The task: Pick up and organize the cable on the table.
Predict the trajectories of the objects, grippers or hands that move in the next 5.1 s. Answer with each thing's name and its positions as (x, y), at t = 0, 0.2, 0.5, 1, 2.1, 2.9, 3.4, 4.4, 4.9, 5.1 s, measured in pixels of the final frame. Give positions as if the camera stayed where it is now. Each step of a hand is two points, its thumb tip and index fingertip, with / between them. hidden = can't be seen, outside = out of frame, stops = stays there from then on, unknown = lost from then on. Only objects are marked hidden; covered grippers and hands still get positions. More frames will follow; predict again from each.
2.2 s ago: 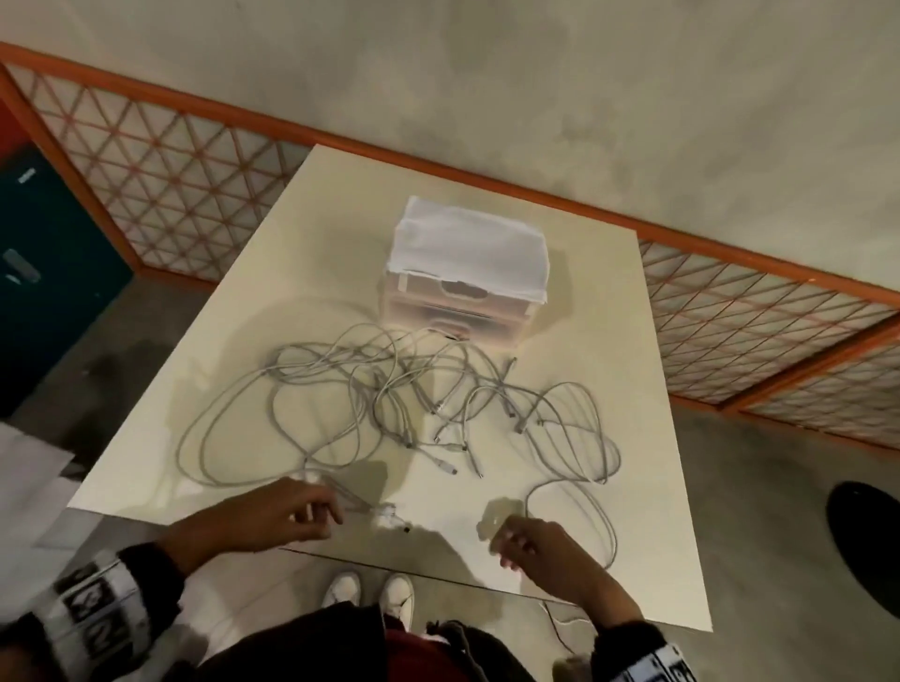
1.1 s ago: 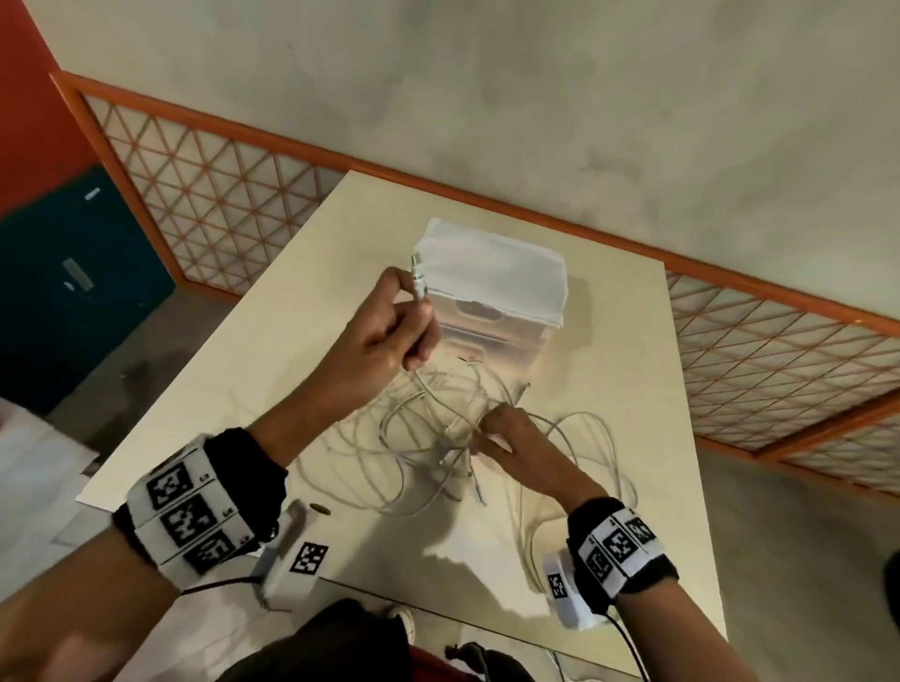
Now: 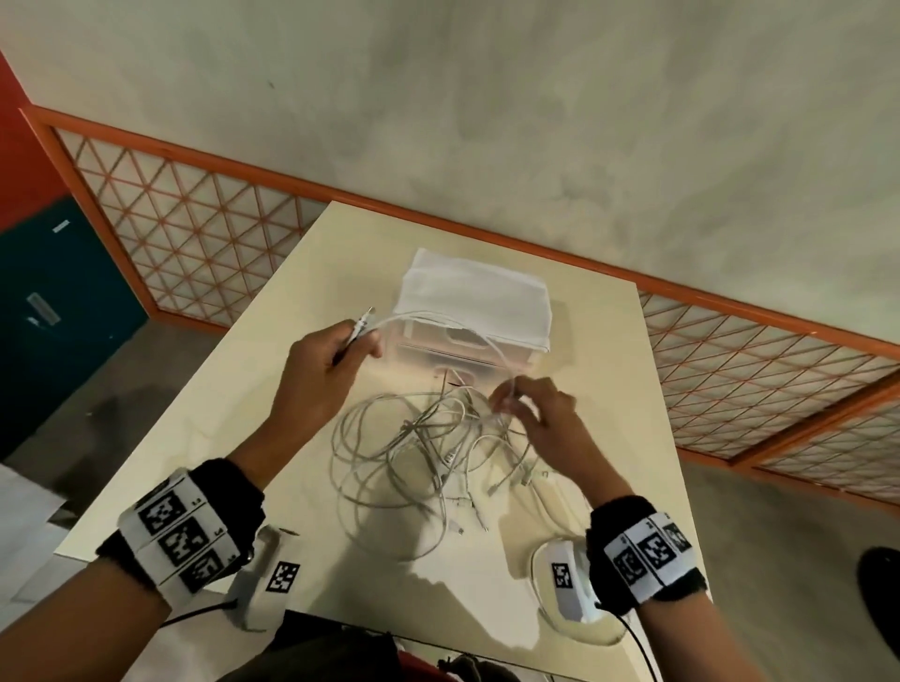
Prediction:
bunch of white charging cables: (436, 443) (459, 440) (451, 446) (456, 474) (464, 480) (466, 470) (466, 475) (465, 482) (456, 483) (454, 483)
left hand: (379, 330)/(377, 357) (367, 383)/(365, 402) (371, 391)/(343, 400) (448, 392)/(427, 400) (424, 387)/(403, 390) (435, 428)/(416, 436) (441, 553)/(427, 530) (477, 400)/(493, 395) (450, 343)/(466, 368) (449, 343)/(461, 374)
right hand: (504, 399)/(491, 403) (574, 307)/(559, 300) (520, 370)/(513, 368) (499, 415)/(509, 413) (509, 397)/(501, 394) (566, 415)/(552, 418) (592, 483)/(560, 488) (488, 410)/(509, 397) (466, 428)/(475, 450) (473, 447)/(479, 471)

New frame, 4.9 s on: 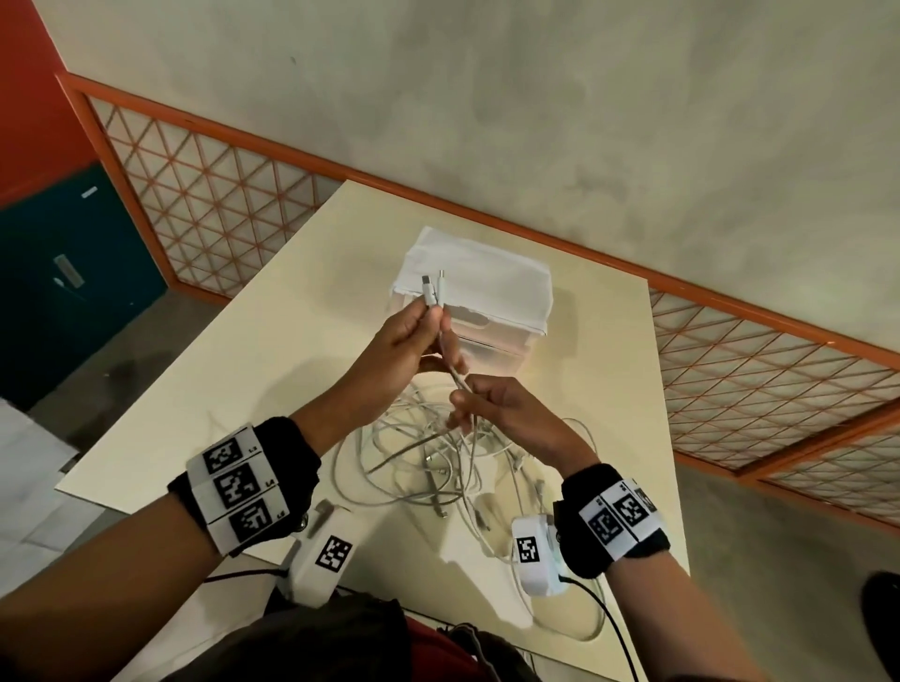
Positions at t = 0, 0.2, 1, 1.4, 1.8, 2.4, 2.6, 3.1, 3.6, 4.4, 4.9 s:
bunch of white charging cables: (436, 450) (435, 450) (444, 429) (451, 430) (475, 433) (456, 461) (455, 451) (477, 443) (472, 449) (456, 459) (457, 465)
left hand: (438, 309)/(451, 334) (435, 308)/(444, 338) (459, 342)/(443, 367) (406, 277)/(401, 319) (425, 370)/(407, 382) (455, 361)/(445, 378) (431, 319)/(410, 328) (368, 313)/(353, 326) (401, 310)/(400, 269) (444, 364)/(426, 371) (419, 302)/(396, 307)
right hand: (450, 397)/(457, 418) (456, 416)/(461, 441) (472, 356)/(468, 371) (483, 387)/(473, 405) (544, 279)/(541, 269) (467, 363)/(480, 353) (472, 406)/(480, 414) (550, 352)/(538, 375) (471, 362)/(468, 386) (450, 352)/(450, 386) (459, 417)/(455, 445)

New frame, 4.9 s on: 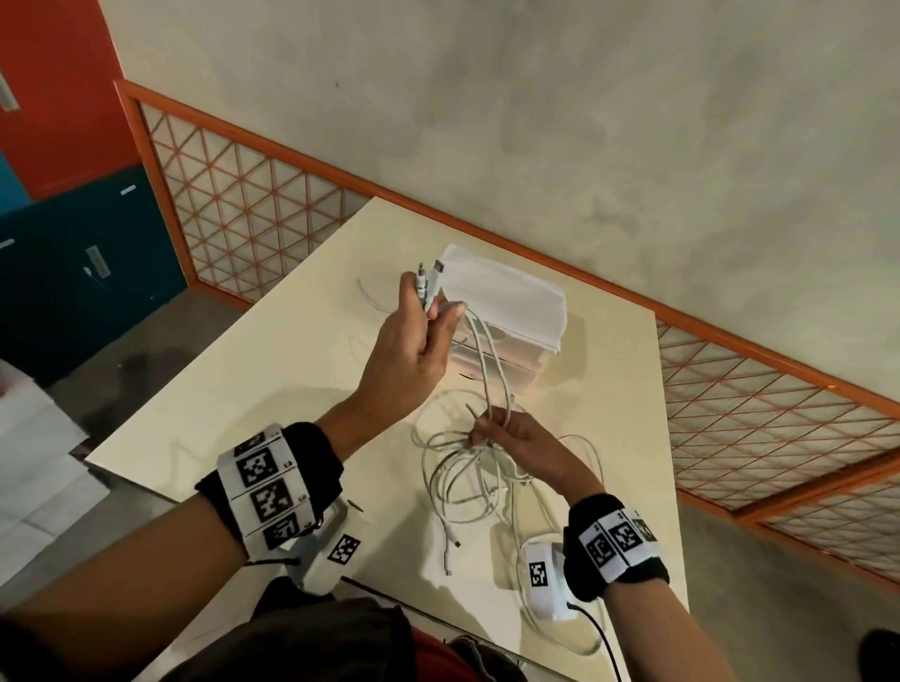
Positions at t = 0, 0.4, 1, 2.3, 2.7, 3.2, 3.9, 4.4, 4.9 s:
bunch of white charging cables: (475, 461) (493, 434) (475, 449) (463, 441) (465, 451) (450, 444) (444, 457) (440, 460) (444, 443)
left hand: (455, 305)/(435, 308) (409, 341)/(391, 346) (458, 374)/(439, 356) (388, 394)/(373, 388) (378, 512)/(360, 475) (378, 515)/(368, 484) (448, 389)/(425, 399) (433, 347)/(434, 370) (413, 318)/(400, 337)
right hand: (476, 420)/(471, 447) (552, 324)/(538, 325) (471, 380)/(460, 369) (554, 409)/(554, 439) (500, 531)/(528, 553) (468, 526)/(447, 525) (448, 400)/(452, 399) (430, 421)/(436, 413) (488, 426)/(479, 441)

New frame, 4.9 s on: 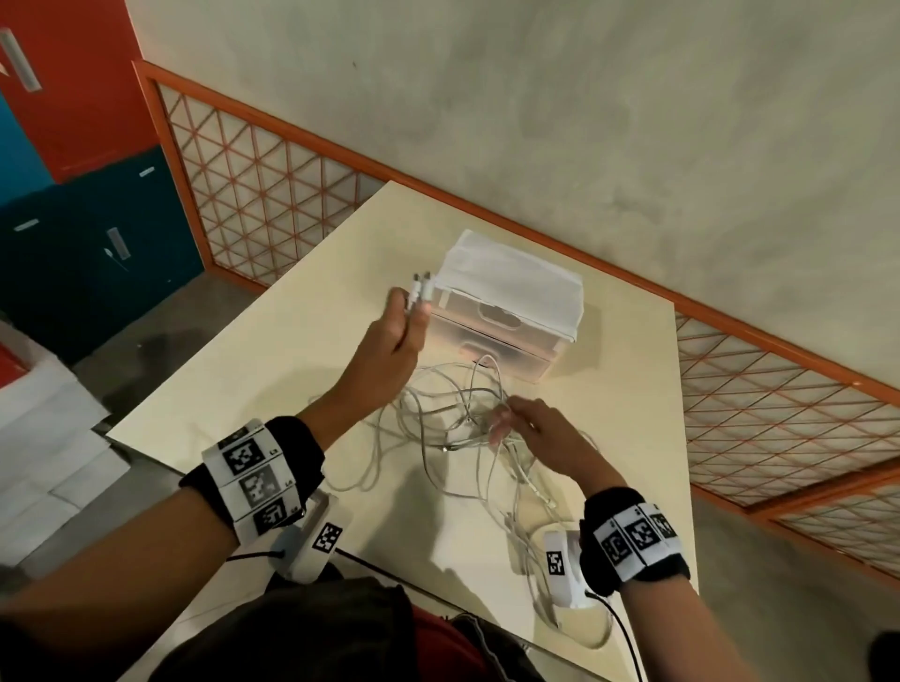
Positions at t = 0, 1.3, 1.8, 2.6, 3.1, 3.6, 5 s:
bunch of white charging cables: (457, 429) (470, 445) (471, 429) (479, 441) (485, 445) (485, 447) (460, 443)
left hand: (429, 302)/(415, 321) (456, 362)/(441, 389) (384, 276)/(378, 316) (451, 336)/(442, 357) (430, 347)/(381, 365) (413, 427)/(398, 423) (461, 339)/(456, 370)
right hand: (502, 414)/(492, 428) (462, 376)/(459, 382) (509, 380)/(506, 401) (512, 353)/(511, 362) (602, 333)/(581, 352) (526, 505)/(534, 506) (479, 321)/(471, 335)

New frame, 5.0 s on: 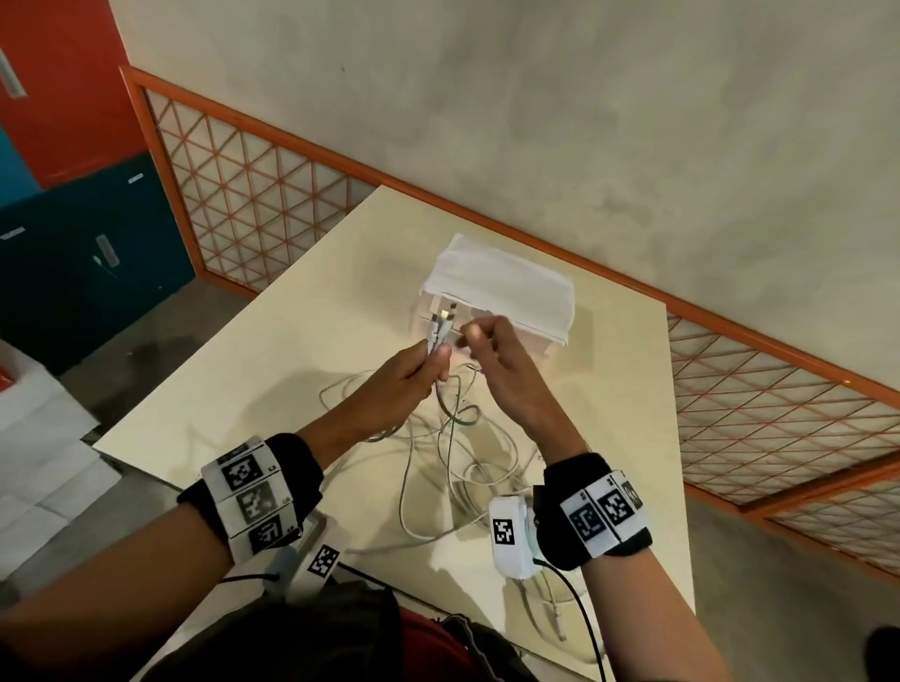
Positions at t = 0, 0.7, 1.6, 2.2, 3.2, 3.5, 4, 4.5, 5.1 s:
bunch of white charging cables: (450, 450) (456, 454) (460, 455) (452, 458) (434, 472) (437, 463) (431, 461) (414, 459) (446, 462)
left hand: (450, 345)/(445, 376) (440, 350)/(421, 356) (366, 304)/(370, 324) (330, 313)/(332, 328) (421, 387)/(422, 377) (393, 411)/(373, 428) (374, 470)/(370, 469) (403, 402)/(387, 423) (466, 366)/(447, 366)
right hand: (468, 326)/(460, 340) (495, 386)/(509, 413) (503, 404)/(535, 421) (551, 370)/(541, 403) (445, 411)/(449, 442) (472, 418)/(489, 461) (481, 489)/(487, 492) (464, 420)/(461, 419) (466, 322)/(466, 332)

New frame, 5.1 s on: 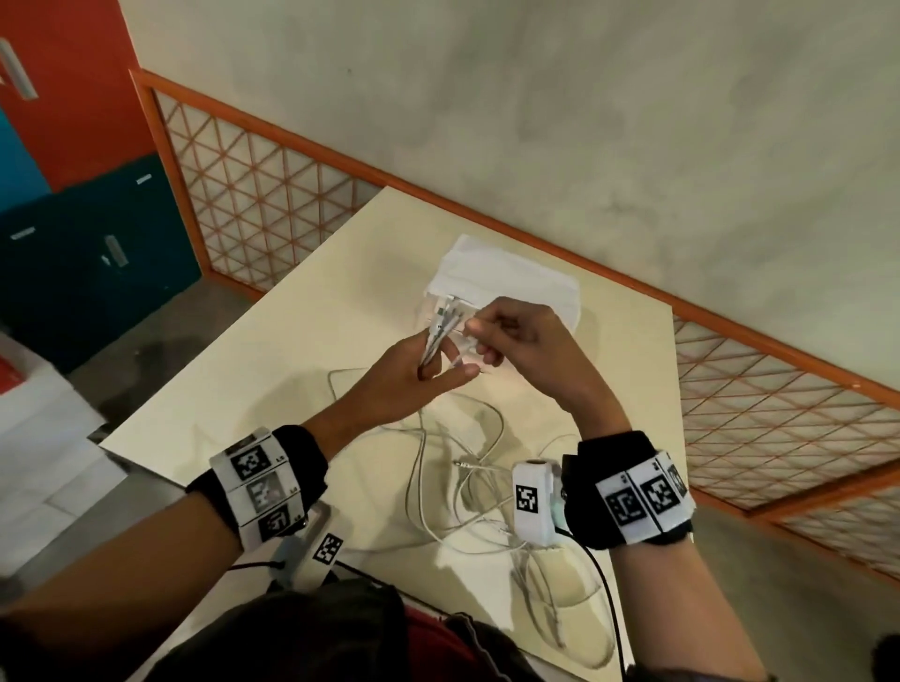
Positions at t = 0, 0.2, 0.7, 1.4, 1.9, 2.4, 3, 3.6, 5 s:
bunch of white charging cables: (450, 464) (450, 466) (440, 466) (451, 473) (454, 468) (460, 469) (465, 479) (458, 461) (445, 465)
left hand: (470, 368)/(451, 368) (459, 335)/(449, 373) (412, 284)/(406, 324) (468, 379)/(464, 377) (406, 238)/(409, 268) (425, 320)/(404, 280) (490, 377)/(491, 356) (443, 319)/(427, 326) (399, 353)/(370, 350)
right hand: (471, 324)/(471, 334) (473, 315)/(484, 318) (451, 402)/(450, 412) (491, 407)/(485, 423) (498, 443)/(502, 461) (522, 404)/(512, 417) (489, 402)/(479, 424) (533, 434)/(527, 448) (553, 429)/(567, 414)

